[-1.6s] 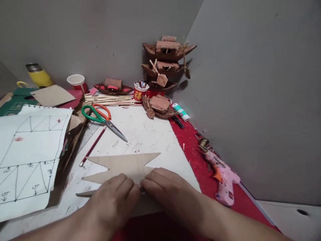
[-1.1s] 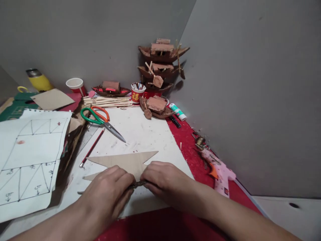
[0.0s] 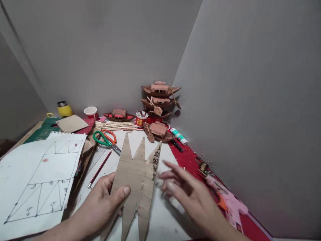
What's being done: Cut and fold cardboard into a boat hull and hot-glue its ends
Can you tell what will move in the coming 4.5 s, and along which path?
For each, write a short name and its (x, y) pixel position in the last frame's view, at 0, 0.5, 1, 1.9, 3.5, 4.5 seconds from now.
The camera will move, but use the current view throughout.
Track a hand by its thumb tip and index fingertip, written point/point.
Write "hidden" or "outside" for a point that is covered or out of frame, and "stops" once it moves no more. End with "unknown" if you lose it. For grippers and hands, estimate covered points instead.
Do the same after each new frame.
brown cardboard cutout with pointed ends: (134, 187) (141, 196) (140, 213) (142, 221) (149, 209) (148, 198)
left hand: (134, 188)/(137, 181) (145, 202)/(147, 193) (145, 201)/(150, 196) (150, 217)/(160, 212) (147, 202)/(146, 223) (146, 204)/(143, 222)
right hand: (167, 182)/(164, 163) (145, 190)/(148, 198) (142, 198)/(146, 209) (141, 210)/(146, 223) (150, 193)/(140, 183) (148, 202)/(139, 187)

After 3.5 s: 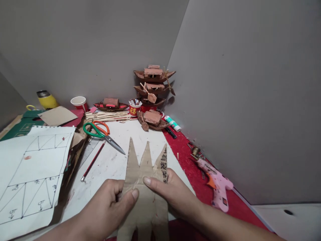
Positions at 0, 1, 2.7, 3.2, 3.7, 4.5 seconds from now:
brown cardboard cutout with pointed ends: (144, 197) (142, 187) (139, 197) (141, 196) (144, 211) (146, 206)
right hand: (145, 183)/(135, 173) (143, 191)/(133, 177) (136, 202)/(131, 199) (139, 200)/(132, 195) (141, 186)/(135, 186) (140, 185)/(134, 176)

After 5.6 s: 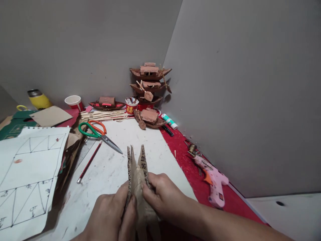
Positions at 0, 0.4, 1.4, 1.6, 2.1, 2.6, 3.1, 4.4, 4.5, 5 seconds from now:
brown cardboard cutout with pointed ends: (141, 204) (145, 200) (146, 206) (140, 191) (137, 183) (135, 215) (136, 226) outside outside (136, 237)
left hand: (136, 198)/(141, 199) (136, 195)/(142, 203) (137, 204)/(144, 192) (130, 189)/(135, 196) (130, 177)/(135, 174) (130, 193)/(129, 209) (123, 206)/(118, 211) (127, 224)/(130, 240) (127, 238)/outside (118, 219)/(126, 209)
right hand: (141, 185)/(148, 197) (145, 174)/(153, 182) (144, 181)/(146, 186) (146, 185)/(150, 187) (144, 176)/(149, 182) (146, 195)/(138, 178) (144, 204)/(144, 197) (140, 222)/(146, 229) (140, 230)/(148, 236) (146, 211)/(147, 212)

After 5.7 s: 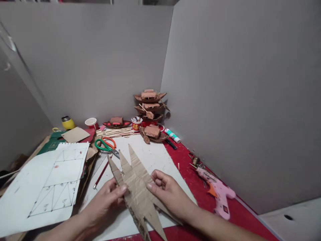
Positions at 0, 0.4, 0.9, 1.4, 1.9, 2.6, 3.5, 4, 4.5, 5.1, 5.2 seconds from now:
brown cardboard cutout with pointed ends: (137, 189) (142, 215) outside outside (144, 233) (139, 230) (146, 220) (145, 216) (147, 222) (148, 231) (148, 230)
left hand: (127, 185)/(133, 177) (138, 203)/(136, 189) (142, 220)/(144, 213) (140, 221)/(142, 212) (136, 210)/(140, 201) (133, 204)/(137, 195) (136, 199)/(135, 203) (136, 199)/(135, 203) (141, 198)/(140, 197) (144, 202)/(143, 208) (143, 202)/(142, 207)
right hand: (146, 184)/(153, 187) (145, 197)/(149, 205) (149, 221)/(142, 224) (147, 218)/(143, 218) (148, 209)/(156, 214) (145, 217)/(154, 226) (154, 201)/(154, 203) (152, 197)/(151, 194) (152, 196)/(154, 198) (152, 200)/(154, 204) (152, 201)/(154, 203)

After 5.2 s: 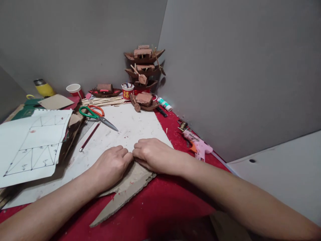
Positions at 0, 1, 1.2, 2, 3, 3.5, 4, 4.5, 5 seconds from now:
brown cardboard cutout with pointed ends: (131, 179) (133, 177) (134, 177) (134, 182) (133, 187) (125, 194) (130, 178) (134, 184) (130, 168)
left hand: (128, 159)/(127, 164) (126, 160)/(123, 164) (122, 163)/(121, 165) (123, 164)/(117, 172) (121, 168)/(123, 172) (118, 170)/(117, 181) (117, 167)/(119, 165) (132, 165)/(129, 170) (124, 150)/(119, 159)
right hand: (137, 158)/(138, 160) (141, 163)/(139, 161) (137, 161)/(137, 161) (134, 166)/(136, 165) (131, 170)/(133, 167) (131, 174)/(128, 176) (148, 160)/(149, 162) (143, 162)/(142, 164) (151, 122)/(145, 115)

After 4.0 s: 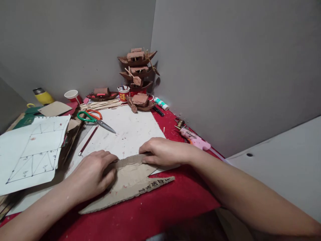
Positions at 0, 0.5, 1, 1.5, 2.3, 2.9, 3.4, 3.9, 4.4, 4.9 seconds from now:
brown cardboard cutout with pointed ends: (128, 179) (132, 185) (127, 169) (126, 168) (129, 141) (109, 131) (125, 167) (125, 171) (126, 179) (124, 184)
left hand: (115, 169)/(117, 168) (130, 166)/(127, 172) (120, 153)/(116, 161) (118, 148)/(119, 157) (103, 135)/(114, 140) (93, 131)/(96, 131) (115, 148)/(124, 142) (120, 152)/(124, 139) (118, 148)/(128, 148) (111, 142)/(134, 147)
right hand: (145, 160)/(146, 162) (140, 163)/(140, 165) (144, 124)/(139, 117) (126, 153)/(119, 146) (141, 130)/(137, 125) (124, 155)/(119, 142) (126, 149)/(123, 148) (128, 150)/(120, 148) (126, 145)/(117, 138) (124, 146)/(119, 147)

